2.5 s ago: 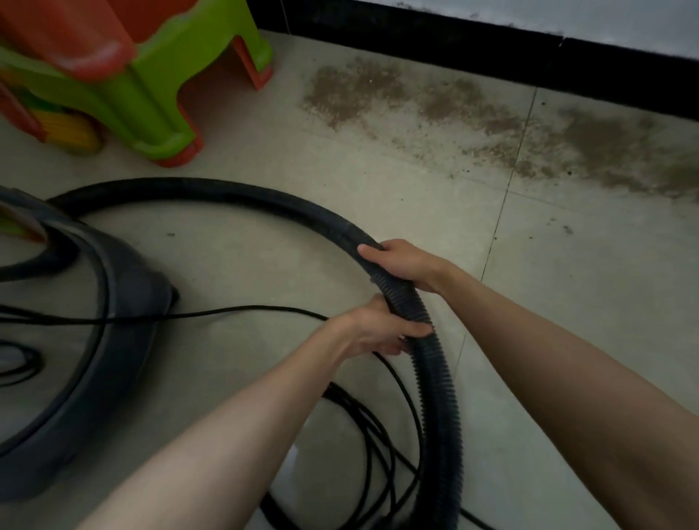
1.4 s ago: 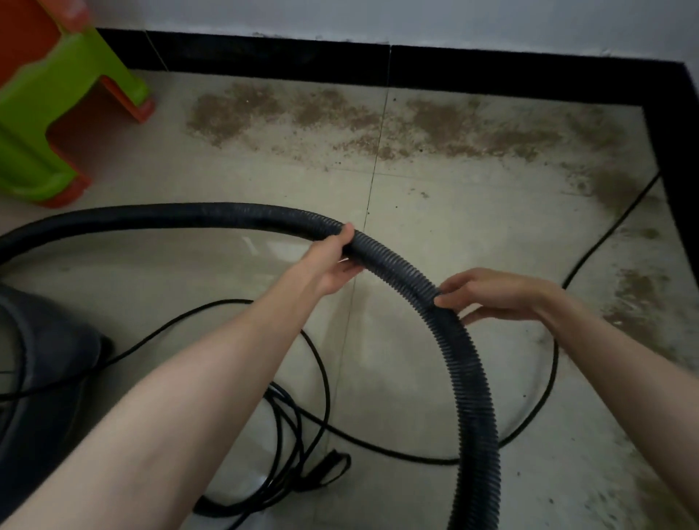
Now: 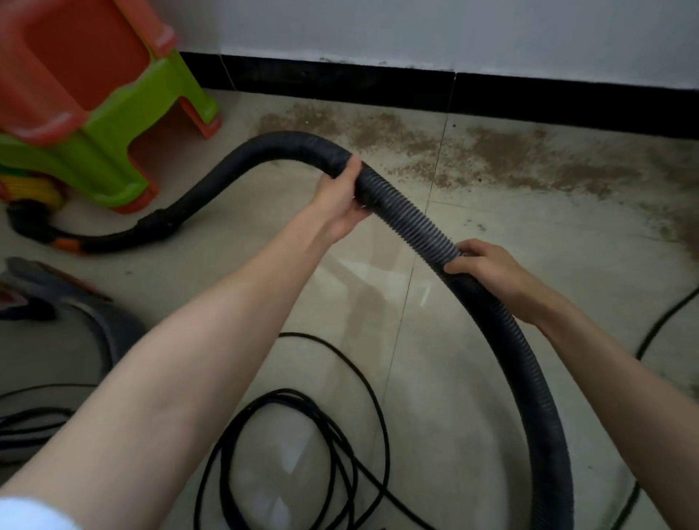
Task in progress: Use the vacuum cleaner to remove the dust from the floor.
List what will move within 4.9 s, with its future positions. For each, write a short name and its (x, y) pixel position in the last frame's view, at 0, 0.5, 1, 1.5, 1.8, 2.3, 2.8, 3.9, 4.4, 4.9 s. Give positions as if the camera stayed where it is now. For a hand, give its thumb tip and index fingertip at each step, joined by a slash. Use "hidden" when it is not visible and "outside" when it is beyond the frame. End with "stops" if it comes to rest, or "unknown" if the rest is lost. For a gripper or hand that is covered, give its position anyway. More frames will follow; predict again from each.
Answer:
black vacuum hose with orange-trimmed handle and brush nozzle: (382, 199) (364, 255) (259, 268) (301, 294) (317, 303) (323, 278) hidden hidden hidden hidden
left hand: (354, 163)/(354, 172) (403, 265)/(411, 266) (391, 321)/(396, 311) (255, 267)/(278, 279) (285, 273)/(290, 278) (295, 240)/(302, 248) unknown
right hand: (441, 266)/(439, 257) (412, 226)/(408, 245) (306, 272)/(334, 275) (367, 314)/(372, 310) (377, 306)/(375, 312) (359, 262)/(363, 295) unknown

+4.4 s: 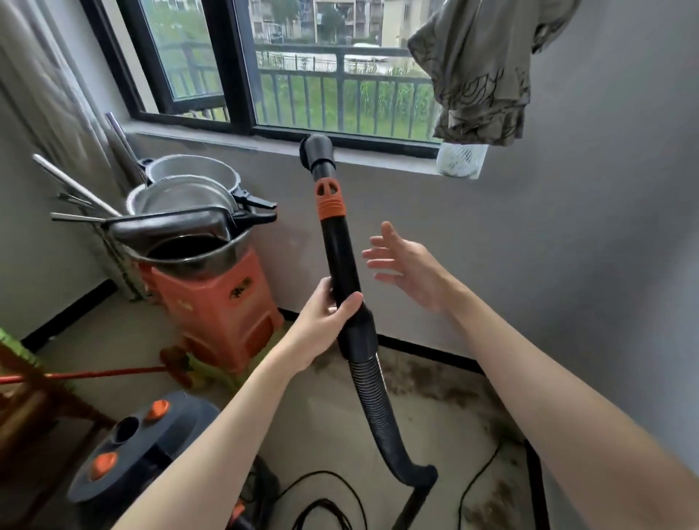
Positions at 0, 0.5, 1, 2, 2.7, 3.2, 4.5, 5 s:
black vacuum hose with orange-trimmed handle and brush nozzle: (356, 328) (383, 284) (438, 271) (415, 301) (361, 318) (347, 362) (323, 381) (319, 375)
left hand: (360, 293)/(356, 284) (368, 287)/(374, 275) (415, 232)/(413, 240) (395, 277)/(396, 282) (343, 297)/(347, 308) (328, 351)/(330, 359) (306, 372)/(306, 378) (300, 362)/(299, 368)
right hand: (380, 228)/(366, 246) (354, 224)/(358, 235) (422, 271)/(424, 270) (407, 307)/(425, 316) (355, 316)/(373, 327) (346, 361)/(355, 363) (323, 381)/(330, 377) (324, 378)/(331, 376)

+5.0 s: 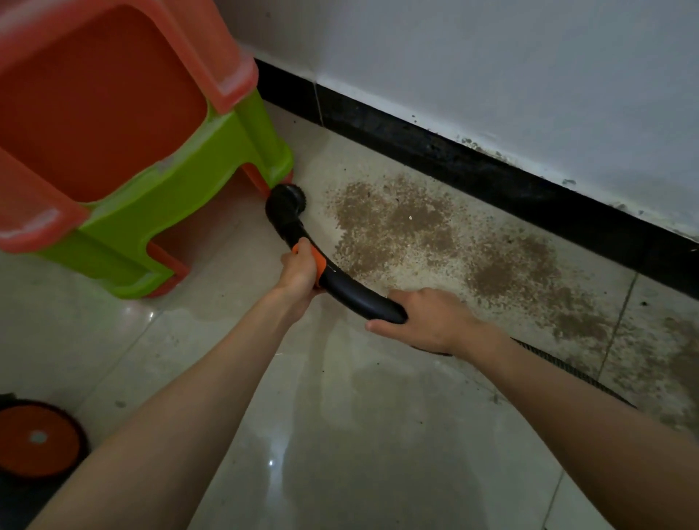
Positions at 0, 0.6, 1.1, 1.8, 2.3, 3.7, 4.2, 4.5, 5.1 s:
black vacuum hose with orange-trimmed handle and brush nozzle: (355, 295) (358, 258) (327, 168) (417, 239) (503, 319) (415, 352) (346, 322) (347, 280) (379, 293)
left hand: (303, 241)/(302, 253) (312, 181)/(308, 198) (297, 142)/(308, 151) (394, 185)/(391, 201) (480, 251)/(476, 261) (387, 261)/(382, 272) (318, 250)/(323, 267) (326, 206)/(327, 227) (362, 215)/(362, 232)
right hand: (364, 320)/(390, 313) (370, 284)/(389, 278) (332, 175)/(345, 188) (432, 258)/(450, 259) (525, 345)/(541, 346) (429, 394)/(445, 384) (353, 346)/(377, 345) (351, 297)/(374, 299) (381, 310)/(398, 316)

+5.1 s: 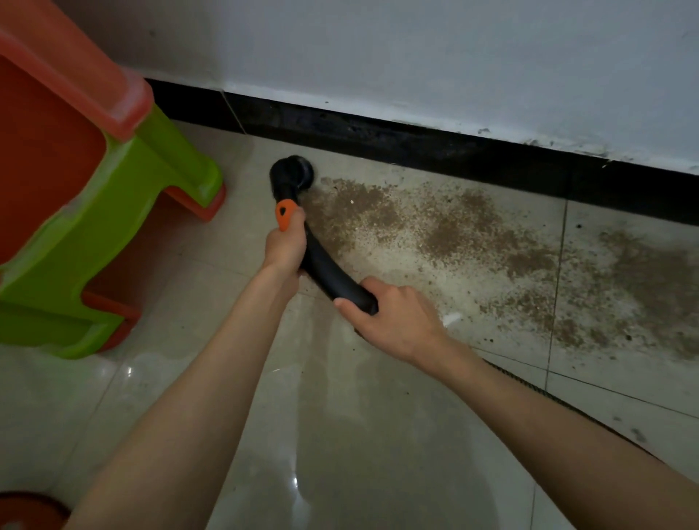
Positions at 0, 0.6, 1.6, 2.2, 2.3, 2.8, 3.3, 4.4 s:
black vacuum hose with orange-trimmed handle and brush nozzle: (333, 280) (365, 278) (378, 298) (329, 333) (333, 323) (372, 302) (414, 282) (448, 283)
left hand: (298, 209)/(304, 226) (334, 206)/(336, 224) (341, 217)/(336, 234) (280, 271)/(283, 284) (288, 259)/(290, 274) (339, 235)/(340, 248) (381, 213)/(375, 229) (427, 206)/(419, 225)
right hand: (335, 295)/(356, 296) (366, 294)/(389, 299) (391, 325)/(413, 319) (339, 359)/(366, 354) (343, 347)/(369, 343) (381, 324)/(402, 324) (426, 303)/(447, 309) (493, 307)/(497, 316)

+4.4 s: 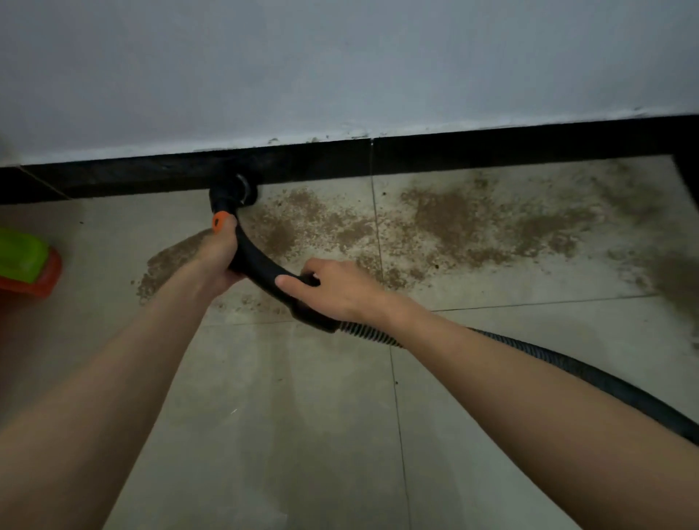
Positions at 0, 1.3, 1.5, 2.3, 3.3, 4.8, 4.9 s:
black vacuum hose with orange-trimmed handle and brush nozzle: (265, 273) (274, 240) (209, 248) outside (266, 305) (168, 328) (102, 343)
left hand: (234, 216)/(245, 233) (221, 175)/(235, 190) (163, 178)/(197, 194) outside (249, 347)/(233, 288) (147, 461)/(109, 460) (97, 496)/(55, 496)
right hand: (276, 278)/(302, 285) (418, 351)/(432, 334) (368, 370)/(379, 332) (94, 361)/(108, 345) (293, 234)/(303, 247) (149, 221)/(183, 219) (43, 203)/(96, 206)

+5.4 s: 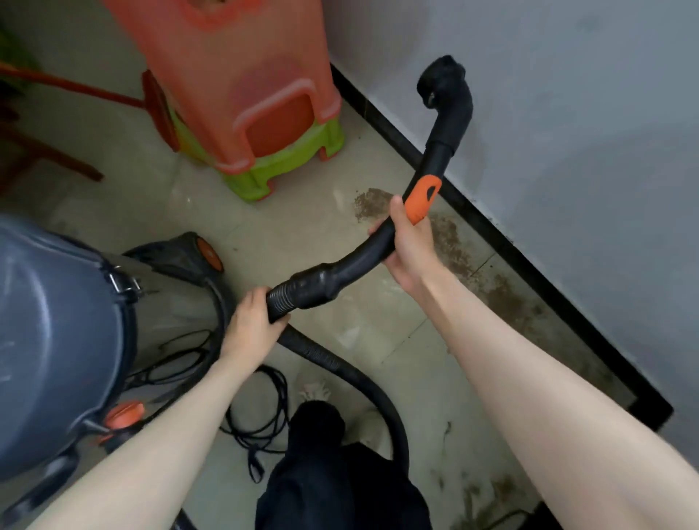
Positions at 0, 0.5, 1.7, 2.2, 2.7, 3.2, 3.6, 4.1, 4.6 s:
black vacuum hose with orange-trimmed handle and brush nozzle: (341, 273) (341, 220) outside (474, 77) hidden hidden (405, 233) (351, 274) (346, 283)
left hand: (288, 316)/(272, 296) (321, 269)/(303, 220) outside (454, 143)/(419, 89) unknown
right hand: (389, 201)/(388, 209) (374, 116)/(384, 135) outside outside unknown

